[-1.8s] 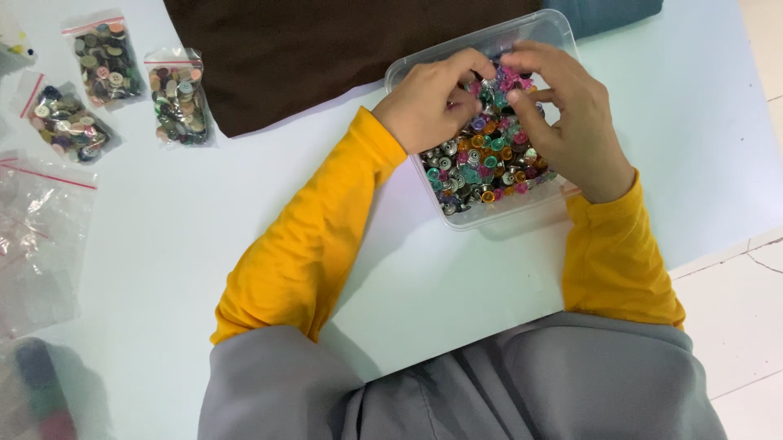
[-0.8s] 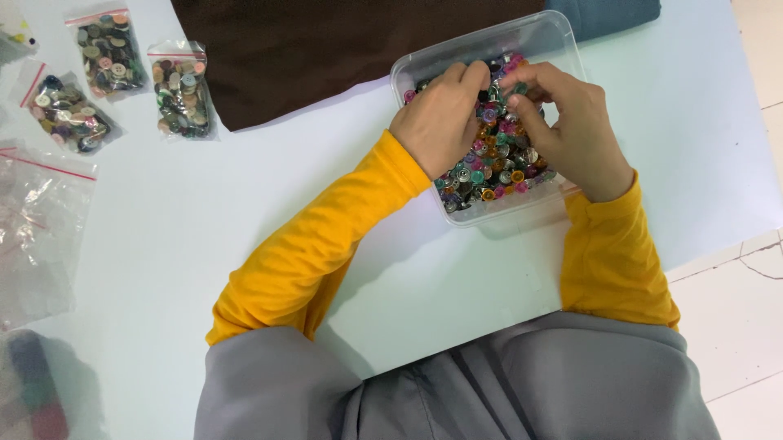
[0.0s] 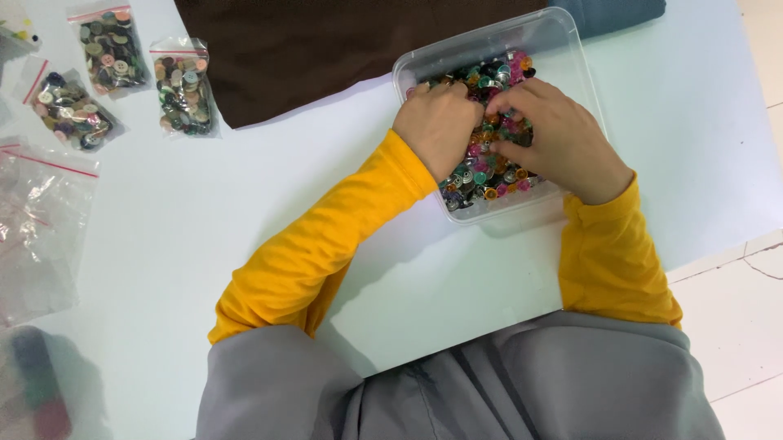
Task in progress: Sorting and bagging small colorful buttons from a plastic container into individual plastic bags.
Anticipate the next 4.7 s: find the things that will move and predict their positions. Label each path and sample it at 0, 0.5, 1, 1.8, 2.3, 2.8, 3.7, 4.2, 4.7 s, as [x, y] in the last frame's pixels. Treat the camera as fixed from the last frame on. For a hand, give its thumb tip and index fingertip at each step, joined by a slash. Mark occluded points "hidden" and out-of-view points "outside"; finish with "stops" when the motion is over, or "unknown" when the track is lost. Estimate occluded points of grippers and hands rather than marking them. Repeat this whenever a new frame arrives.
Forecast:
teal translucent button: hidden hidden hidden hidden hidden hidden [314, 175] [308, 173] [286, 177]
teal translucent button: hidden hidden hidden hidden [494, 93] [462, 207] [333, 158] stops
left hand: [459, 118]/[468, 127] [477, 142]/[483, 118] [477, 132]/[465, 136] [471, 122]/[478, 103] [493, 119]/[516, 78] [370, 187]/[378, 181] [285, 194]/[276, 181] [286, 195]/[271, 175] [401, 203]/[398, 179]
right hand: [498, 148]/[492, 114] [515, 128]/[503, 108] [498, 156]/[508, 135] [492, 141]/[488, 125] [508, 104]/[503, 91] [433, 233]/[464, 215] [303, 171]/[304, 162] [306, 182]/[299, 164] [447, 127]/[444, 107]

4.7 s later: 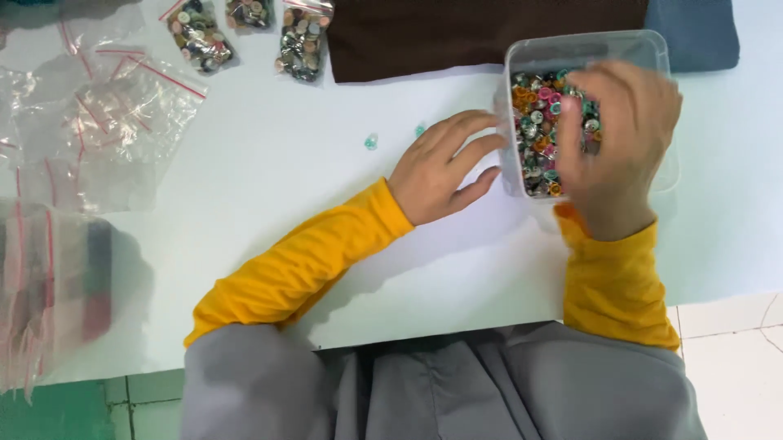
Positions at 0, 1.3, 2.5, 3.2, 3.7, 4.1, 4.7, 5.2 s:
teal translucent button: [420, 130] [420, 130] [420, 130] [420, 130] [370, 143] [380, 139] [424, 130] [426, 128]
left hand: [497, 166]/[504, 141] [535, 119]/[534, 127] [554, 102]/[563, 103] [287, 154]/[285, 150] [293, 167]/[285, 144] [290, 164]/[280, 136] [331, 152]/[328, 142] [352, 162]/[350, 144]
right hand: [575, 93]/[574, 77] [596, 124]/[594, 109] [617, 88]/[613, 93] [325, 156]/[323, 150] [348, 151]/[339, 130] [366, 144]/[359, 131] [411, 137]/[406, 126] [392, 167]/[389, 148]

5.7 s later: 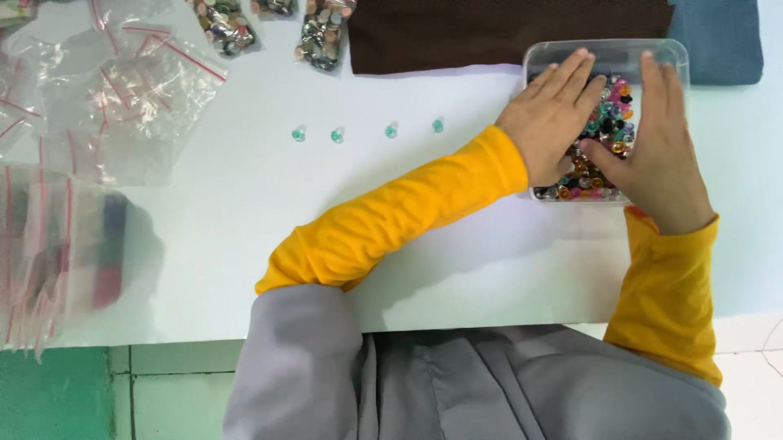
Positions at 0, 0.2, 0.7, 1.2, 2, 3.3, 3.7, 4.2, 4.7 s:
teal translucent button: hidden hidden hidden hidden [562, 94] [544, 134] [386, 149] hidden hidden
teal translucent button: hidden hidden hidden hidden hidden [588, 113] [443, 178] [441, 138] [442, 136]
left hand: [568, 156]/[603, 78] [569, 166]/[604, 78] [571, 120]/[583, 101] [573, 112]/[578, 104] [556, 105]/[575, 75] [542, 141]/[558, 133] [391, 155]/[399, 148] [385, 150]/[388, 140] [396, 157]/[396, 145]
right hand: [587, 144]/[644, 58] [590, 159]/[613, 74] [603, 126]/[598, 103] [602, 130]/[604, 113] [602, 107]/[599, 95] [596, 119]/[590, 100] [440, 183]/[438, 178] [431, 139]/[432, 120] [441, 150]/[446, 132]

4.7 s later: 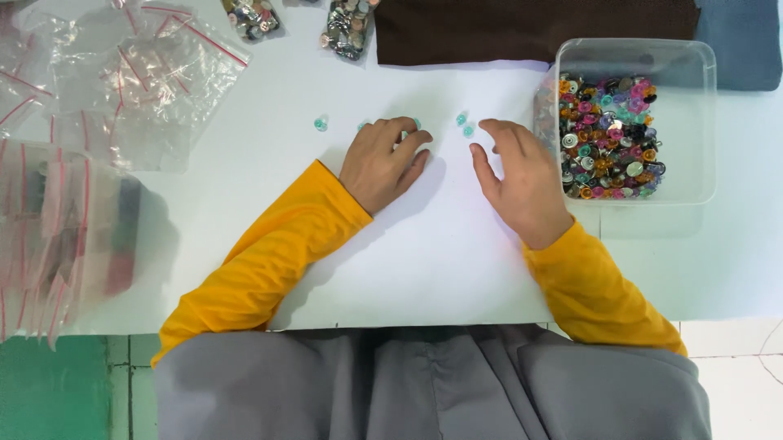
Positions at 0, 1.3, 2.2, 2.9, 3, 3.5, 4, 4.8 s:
teal translucent button: hidden hidden hidden [358, 137] [358, 137] [373, 133] stops
left hand: [425, 149]/[427, 137] [595, 130]/[609, 117] [318, 141]/[314, 129] [325, 147]/[302, 98] [323, 142]/[309, 100] [333, 135]/[329, 116] [337, 138]/[326, 112] [559, 162]/[593, 111]
right hand: [474, 143]/[481, 124] [631, 132]/[617, 111] [377, 146]/[372, 143] [355, 140]/[353, 114] [355, 141]/[351, 118] [363, 132]/[362, 115] [364, 135]/[363, 118] [586, 137]/[616, 76]

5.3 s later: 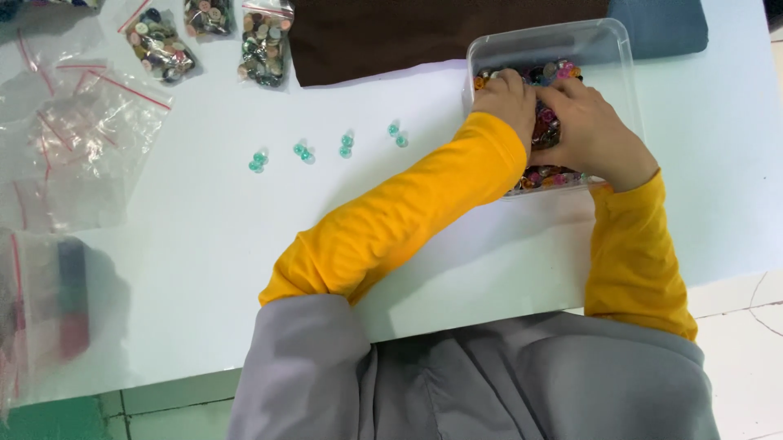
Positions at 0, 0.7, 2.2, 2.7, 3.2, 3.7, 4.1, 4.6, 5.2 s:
teal translucent button: hidden hidden hidden hidden [540, 81] [282, 182] [208, 177] [208, 168] hidden
teal translucent button: hidden hidden hidden hidden [578, 80] [438, 186] [248, 175] [202, 158] hidden
left hand: [522, 151]/[520, 83] [526, 101]/[558, 51] [527, 117]/[553, 72] [514, 112]/[513, 111] [548, 86]/[525, 88] [293, 179]/[289, 169] [217, 176]/[208, 170] [221, 174]/[207, 161] [139, 152]/[105, 142]
right hand: [529, 166]/[534, 97] [582, 87]/[555, 71] [560, 98]/[548, 78] [533, 129]/[531, 112] [582, 91]/[578, 70] [438, 187]/[434, 184] [254, 174]/[247, 171] [203, 163]/[196, 154] [151, 151]/[127, 121]

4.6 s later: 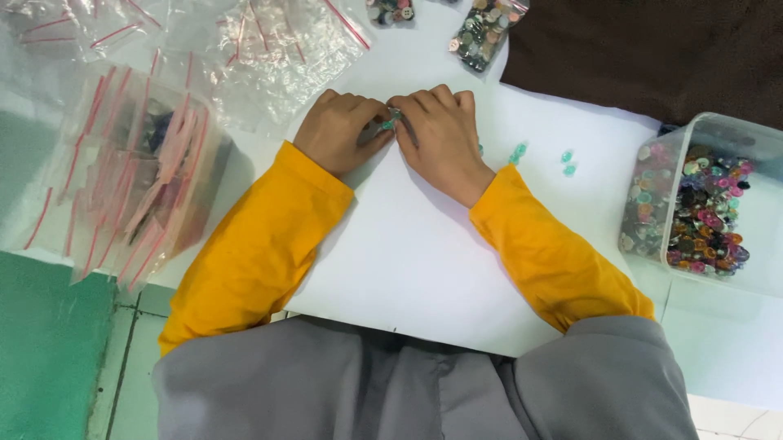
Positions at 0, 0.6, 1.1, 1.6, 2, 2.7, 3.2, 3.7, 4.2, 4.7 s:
teal translucent button: [396, 115] hidden hidden [419, 133] [419, 133] [419, 133] hidden hidden hidden hidden
small clear zip bag with red seal: hidden [322, 34] [318, 40] [334, 38] [365, 87] [383, 106] [405, 131] [389, 139] [390, 140] [383, 134]
left hand: [387, 134]/[384, 116] [313, 79]/[289, 57] [321, 78]/[298, 57] [322, 80]/[300, 58] [366, 111]/[325, 28] [378, 104]/[376, 105] [418, 169]/[379, 75] [422, 171]/[400, 96] [424, 169]/[402, 99] [419, 157]/[390, 86]
right hand: [396, 120]/[391, 108] [333, 85]/[322, 46] [354, 62]/[343, 38] [373, 35]/[354, 9] [399, 62]/[391, 68] [410, 99]/[412, 107] [419, 115]/[440, 123] [397, 113]/[417, 133] [406, 138]/[403, 128] [393, 112]/[396, 116]

